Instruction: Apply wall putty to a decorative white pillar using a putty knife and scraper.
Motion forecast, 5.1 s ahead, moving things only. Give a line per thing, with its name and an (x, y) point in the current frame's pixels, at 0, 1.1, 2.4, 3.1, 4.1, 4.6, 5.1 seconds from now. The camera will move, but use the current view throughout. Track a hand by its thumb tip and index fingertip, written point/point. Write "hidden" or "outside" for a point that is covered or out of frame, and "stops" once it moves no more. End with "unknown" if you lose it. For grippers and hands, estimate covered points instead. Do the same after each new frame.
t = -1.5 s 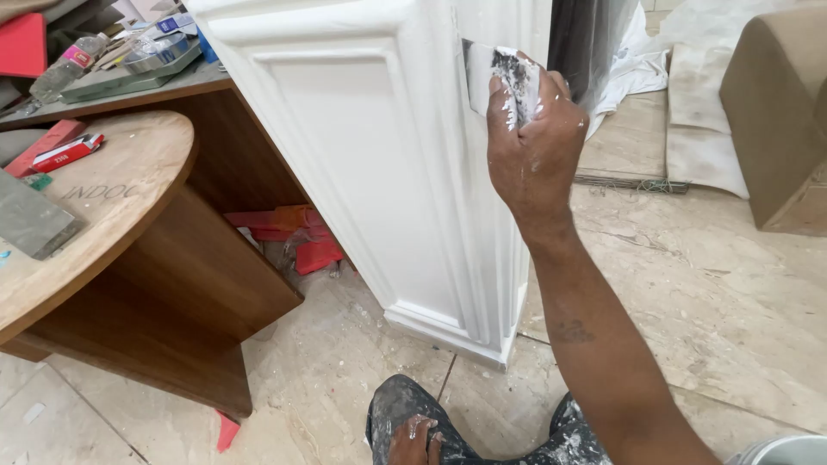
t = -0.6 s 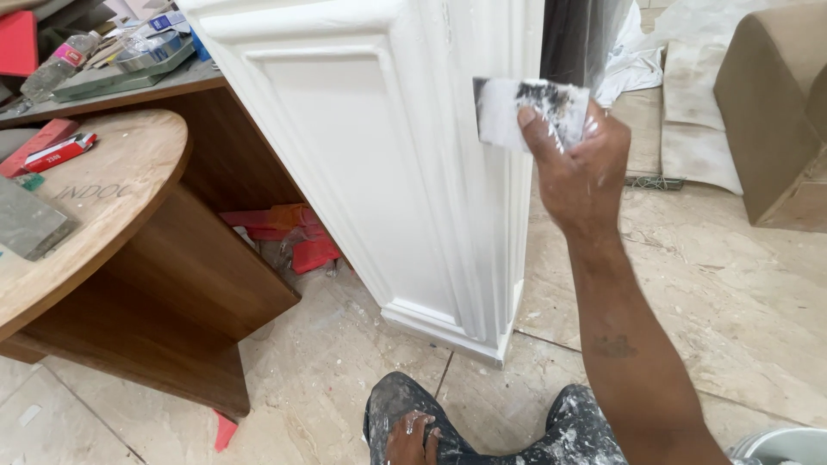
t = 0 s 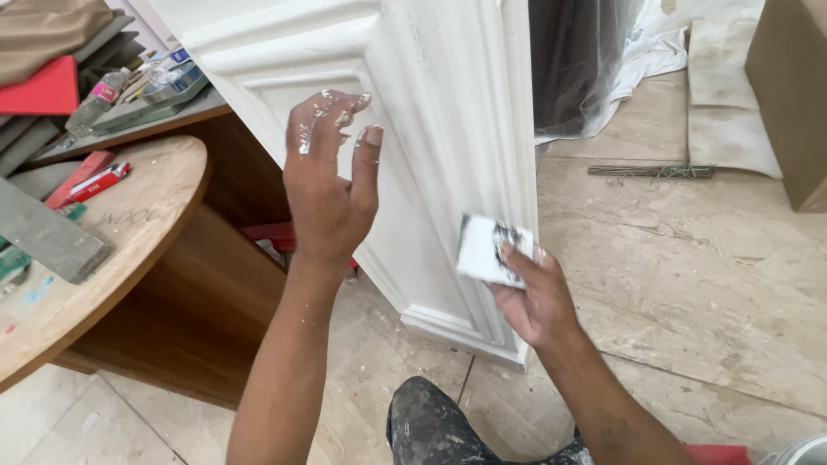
small putty-covered metal putty knife: (495, 251) (444, 118) (521, 422) (538, 439) hidden hidden (545, 437)
left hand: (380, 131)/(364, 111) (386, 387)/(379, 372) (441, 116)/(404, 50) (480, 135)/(432, 67) (474, 93)/(471, 92) (379, 94)/(364, 77) (408, 91)/(391, 67)
right hand: (503, 246)/(495, 235) (462, 121)/(451, 115) (523, 417)/(522, 410) (542, 440)/(540, 435) unknown

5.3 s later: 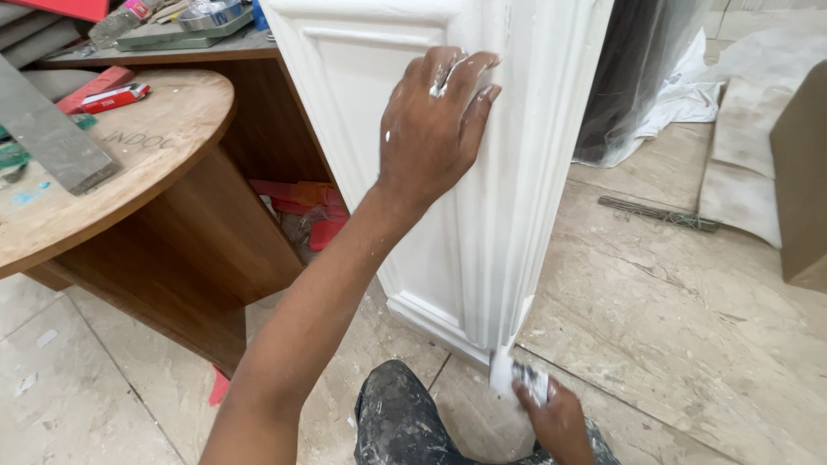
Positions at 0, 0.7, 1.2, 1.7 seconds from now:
small putty-covered metal putty knife: (518, 378) (528, 105) stops
left hand: (490, 89)/(488, 56) (424, 405)/(417, 384) (426, 404)/(420, 385) (427, 405)/(423, 389)
right hand: (520, 385)/(525, 392) (522, 119)/(538, 97) (532, 116)/(552, 99) (526, 119)/(544, 99)

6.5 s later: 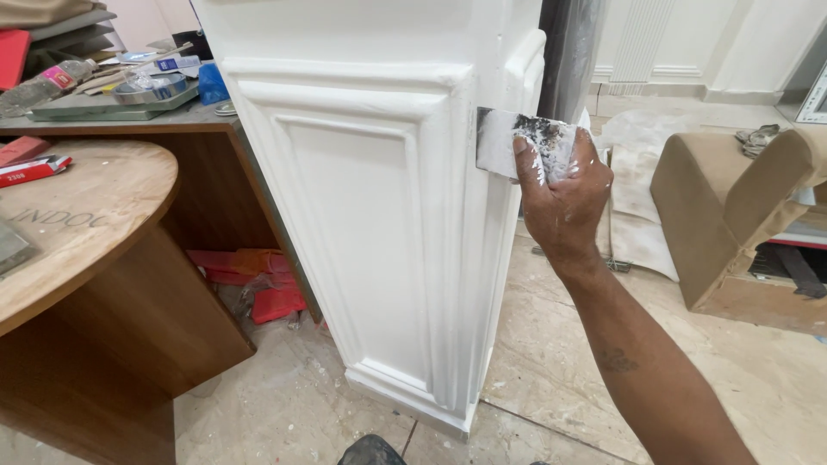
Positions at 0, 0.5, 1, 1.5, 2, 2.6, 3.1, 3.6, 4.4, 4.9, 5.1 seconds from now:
small putty-covered metal putty knife: (525, 146) (525, 132) (493, 223) (507, 221) (572, 126) (552, 129) (498, 355) outside outside outside outside
right hand: (521, 141)/(540, 142) (526, 125)/(541, 130) (499, 263)/(480, 242) (519, 246)/(495, 220) (568, 121)/(591, 116) (545, 131)/(567, 121) (502, 373)/(508, 350) outside unknown

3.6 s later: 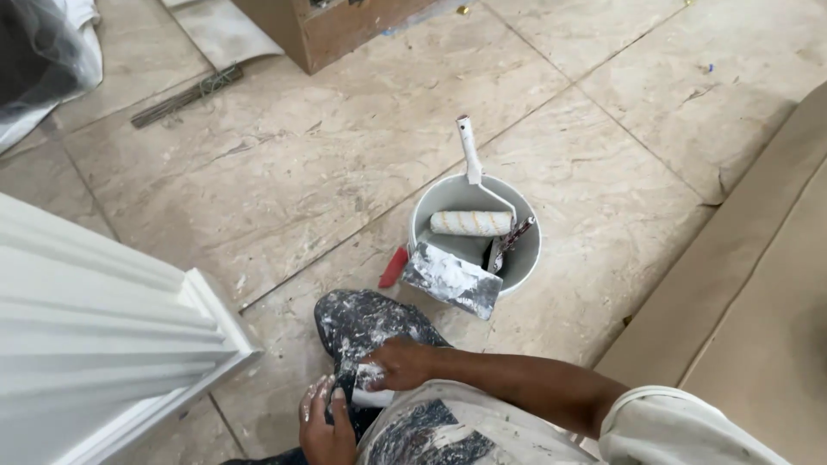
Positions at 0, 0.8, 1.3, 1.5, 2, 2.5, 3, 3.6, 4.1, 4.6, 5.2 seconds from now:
small putty-covered metal putty knife: (371, 385) (456, 379) (495, 376) (509, 366) (402, 352) (366, 364) (352, 367) (315, 382) hidden hidden hidden
wide metal scraper loaded with putty: (452, 278) (467, 331) (459, 335) (412, 352) outside outside outside outside outside outside outside
left hand: (337, 392)/(329, 380) (433, 309)/(442, 310) (422, 317)/(425, 312) (371, 330)/(380, 327) (265, 452)/(294, 424) outside/(296, 436) outside/(290, 445) outside/(255, 457) outside/(263, 462) outside outside/(266, 463)

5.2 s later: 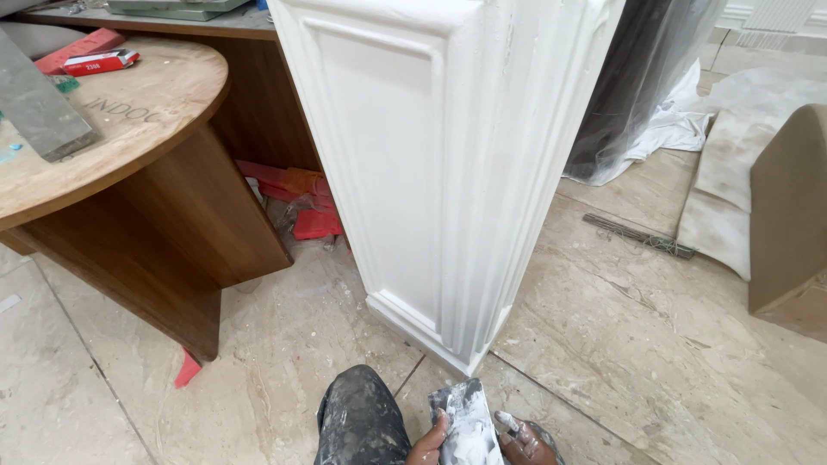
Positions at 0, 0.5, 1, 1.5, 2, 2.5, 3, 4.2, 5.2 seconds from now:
wide metal scraper loaded with putty: (465, 428) (470, 435) (472, 441) (457, 436) (390, 416) (391, 425) (398, 424) (403, 421) (396, 413)
left hand: (444, 413)/(472, 409) (440, 392)/(477, 405) (450, 392)/(481, 408) (436, 392)/(466, 406) (365, 395)/(391, 390) (366, 402)/(392, 397) (370, 396)/(399, 397) (376, 388)/(408, 390) (378, 388)/(405, 393)
right hand: (504, 436)/(499, 417) (530, 418)/(521, 395) (524, 425)/(500, 401) (514, 445)/(497, 427) (538, 210)/(527, 183) (561, 74)/outside (539, 153)/(506, 109) (516, 265)/(483, 237) (470, 407)/(447, 377)

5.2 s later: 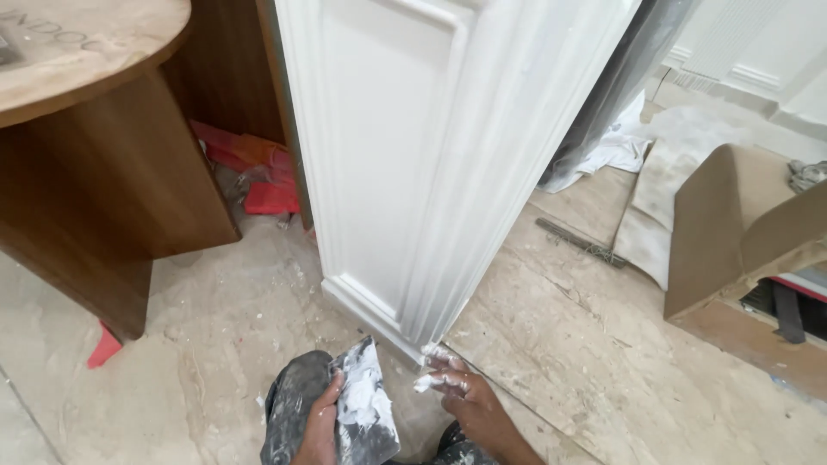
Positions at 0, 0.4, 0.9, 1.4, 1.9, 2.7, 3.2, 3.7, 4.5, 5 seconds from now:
wide metal scraper loaded with putty: (363, 403) (334, 404) (343, 410) (346, 418) (344, 410) (344, 422) (342, 420) (341, 418) (345, 417) (348, 425)
left hand: (346, 377)/(373, 383) (314, 384)/(339, 379) (324, 381)/(352, 386) (326, 384)/(355, 392) (322, 379)/(352, 387) (322, 386)/(353, 395) (320, 386)/(350, 391) (318, 386)/(347, 392) (322, 385)/(350, 389) (332, 388)/(358, 397)
right hand: (449, 398)/(426, 368) (577, 112)/(563, 54) (602, 77)/outside (527, 192)/(511, 152) (570, 148)/(554, 96) (527, 219)/(505, 178) (476, 280)/(456, 244) unknown

